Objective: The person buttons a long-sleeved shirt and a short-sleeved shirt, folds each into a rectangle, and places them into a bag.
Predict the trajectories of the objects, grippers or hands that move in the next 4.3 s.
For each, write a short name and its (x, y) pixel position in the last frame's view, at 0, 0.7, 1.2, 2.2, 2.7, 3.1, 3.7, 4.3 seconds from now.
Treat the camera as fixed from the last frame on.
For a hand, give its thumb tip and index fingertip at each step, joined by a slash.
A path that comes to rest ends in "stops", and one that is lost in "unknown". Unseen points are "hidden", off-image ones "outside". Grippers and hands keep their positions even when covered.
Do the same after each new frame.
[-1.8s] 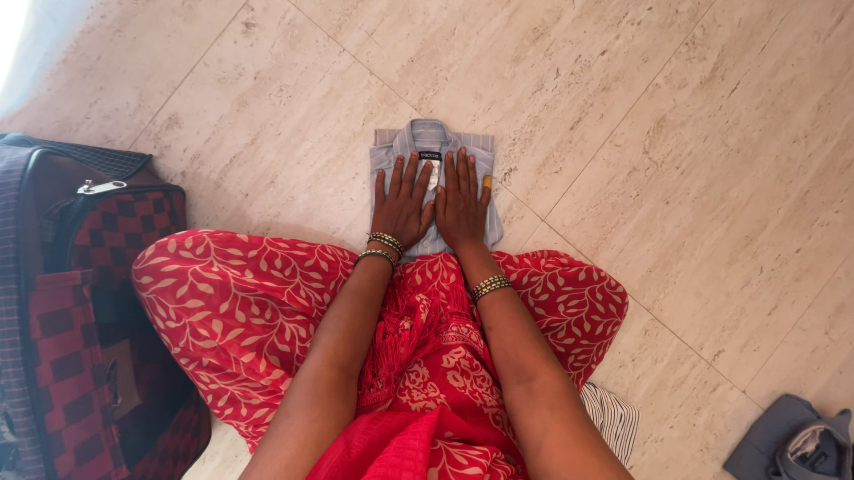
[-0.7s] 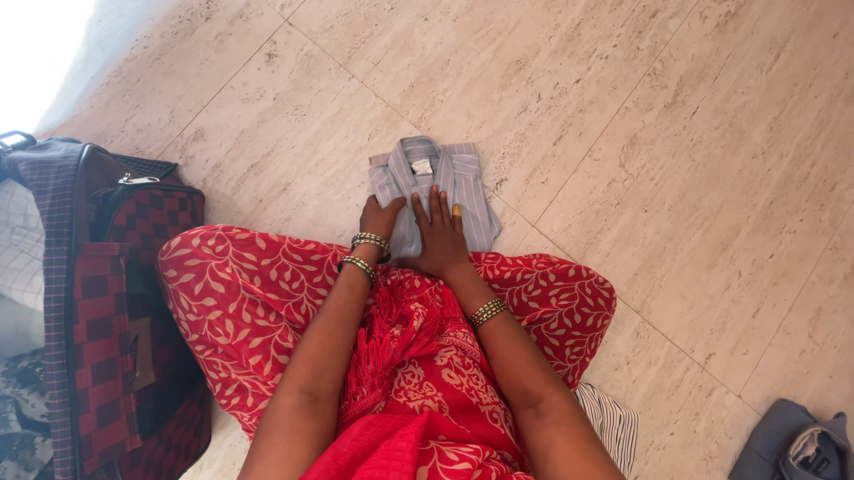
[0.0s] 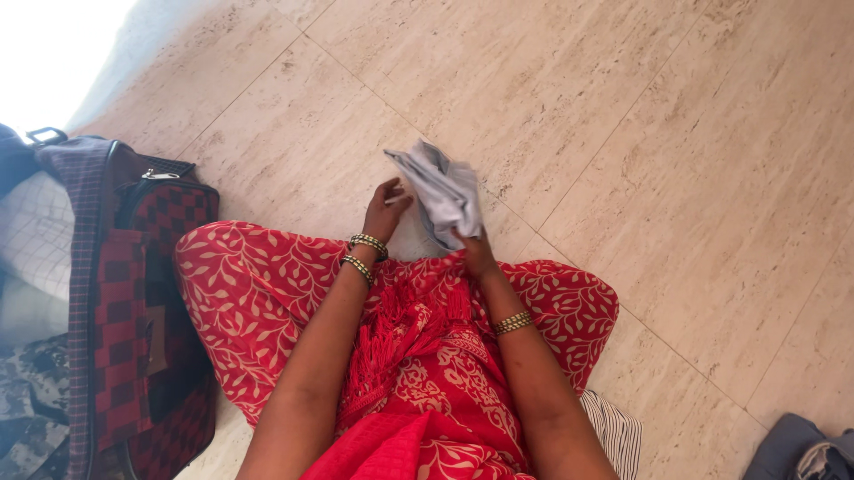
light gray pinstriped shirt: (442, 193) (443, 213) (329, 159) outside (130, 406) (30, 377) (49, 334) hidden
left hand: (404, 196)/(397, 183) (417, 212)/(422, 194) (319, 158)/(315, 136) (10, 413)/outside (170, 430)/(188, 420) (84, 401)/(100, 408) (151, 330)/(54, 291) (353, 239)/(336, 191)
right hand: (447, 235)/(457, 205) (498, 224)/(484, 213) (492, 187)/(454, 187) (42, 325)/outside (165, 348)/(156, 350) (110, 315)/(54, 303) (68, 298)/(25, 280) (511, 235)/(518, 212)

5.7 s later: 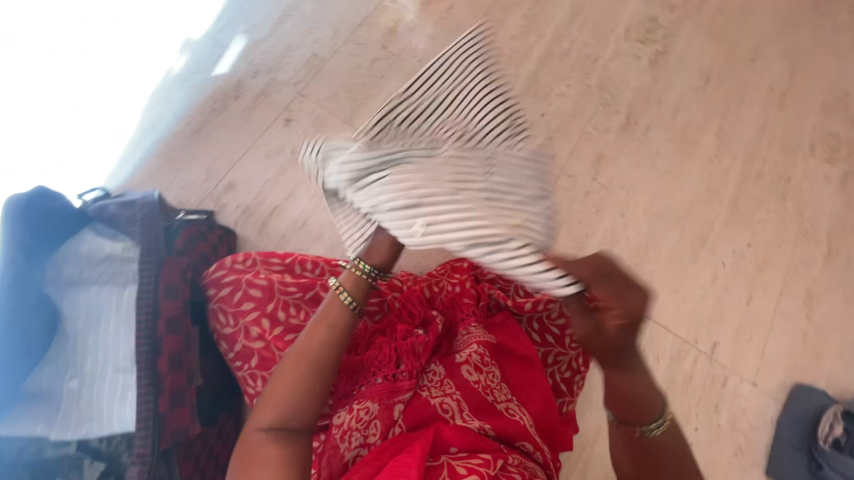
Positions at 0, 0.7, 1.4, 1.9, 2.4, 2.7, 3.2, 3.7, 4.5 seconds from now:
white short-sleeved shirt with black stripes: (440, 180) (513, 239) (521, 289) (492, 205) (433, 97) (463, 103) (458, 109) (426, 134) (411, 137)
left hand: (439, 203)/(433, 162) (431, 244)/(447, 181) (430, 217)/(436, 190) (344, 204)/(349, 191) (407, 45)/outside (398, 232)/(389, 192) (414, 231)/(418, 224) (375, 237)/(375, 226) (417, 270)/(420, 258)
right hand: (555, 280)/(551, 263) (524, 259)/(541, 224) (680, 235)/(729, 209) (739, 207)/(746, 178) (649, 37)/outside (455, 236)/(464, 200) (465, 229)/(471, 202) (503, 201)/(521, 192) (501, 179)/(493, 180)

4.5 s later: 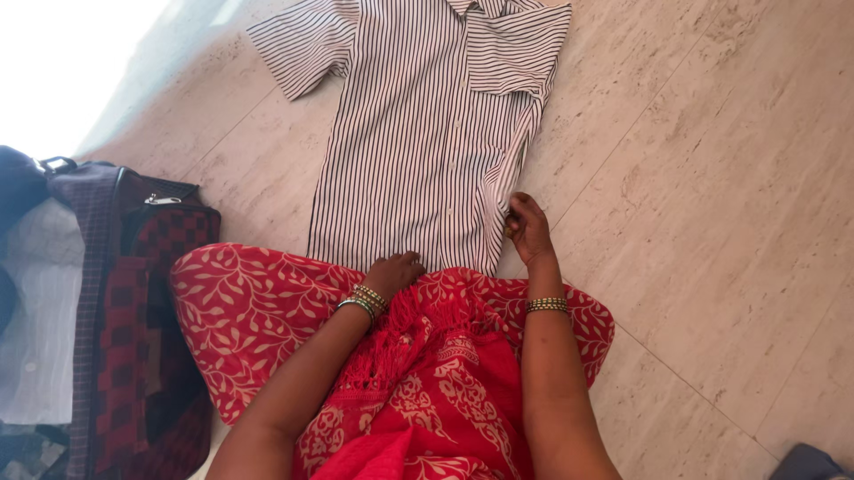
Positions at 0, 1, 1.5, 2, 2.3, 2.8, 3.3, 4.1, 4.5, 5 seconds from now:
white short-sleeved shirt with black stripes: (427, 140) (439, 144) (436, 147) (440, 161) (439, 164) (436, 168) (438, 170) (437, 171) (436, 180) (428, 185)
left hand: (416, 285)/(421, 272) (407, 269)/(417, 264) (428, 273)/(429, 264) (430, 265)/(425, 262) (434, 254)/(431, 246) (432, 258)/(427, 252) (440, 257)/(433, 253) (441, 264)/(434, 259) (447, 279)/(441, 277) (431, 244)/(422, 243)
right hand: (521, 200)/(512, 199) (453, 272)/(460, 267) (446, 267)/(455, 252) (439, 255)/(451, 256) (438, 267)/(457, 254) (440, 268)/(448, 264) (449, 255)/(450, 257) (447, 262)/(446, 256) (441, 260)/(450, 246) (426, 271)/(428, 262)

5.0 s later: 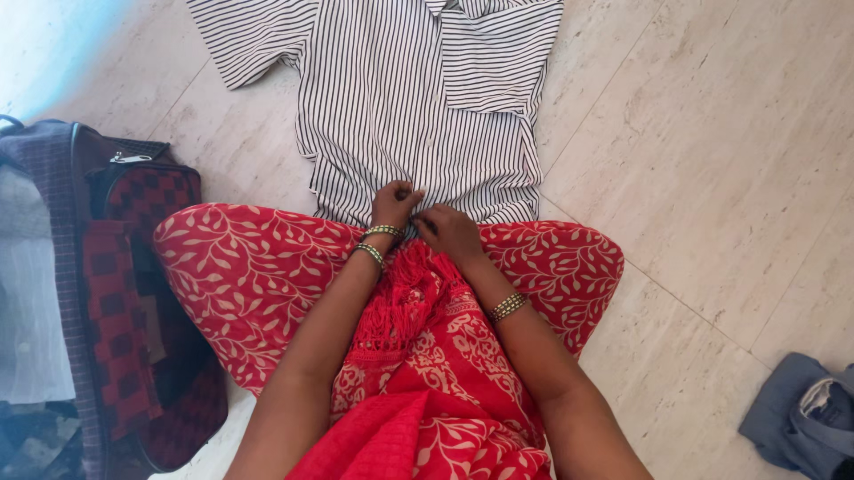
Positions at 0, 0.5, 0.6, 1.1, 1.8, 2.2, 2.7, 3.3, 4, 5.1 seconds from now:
white short-sleeved shirt with black stripes: (416, 129) (418, 135) (419, 135) (411, 137) (417, 149) (419, 154) (416, 157) (410, 160) (413, 159) (409, 167)
left hand: (422, 195)/(412, 194) (430, 206)/(419, 204) (430, 208)/(419, 205) (427, 207)/(422, 206) (436, 234)/(430, 232) (428, 196)/(418, 182) (432, 206)/(422, 199) (422, 207)/(416, 208) (419, 195)/(412, 188) (422, 203)/(416, 200)
right hand: (419, 224)/(420, 214) (439, 201)/(439, 198) (437, 205)/(440, 203) (435, 201)/(441, 199) (446, 198)/(450, 186) (426, 221)/(438, 188) (438, 202)/(440, 197) (431, 209)/(432, 205) (432, 215)/(426, 198) (424, 227)/(431, 206)

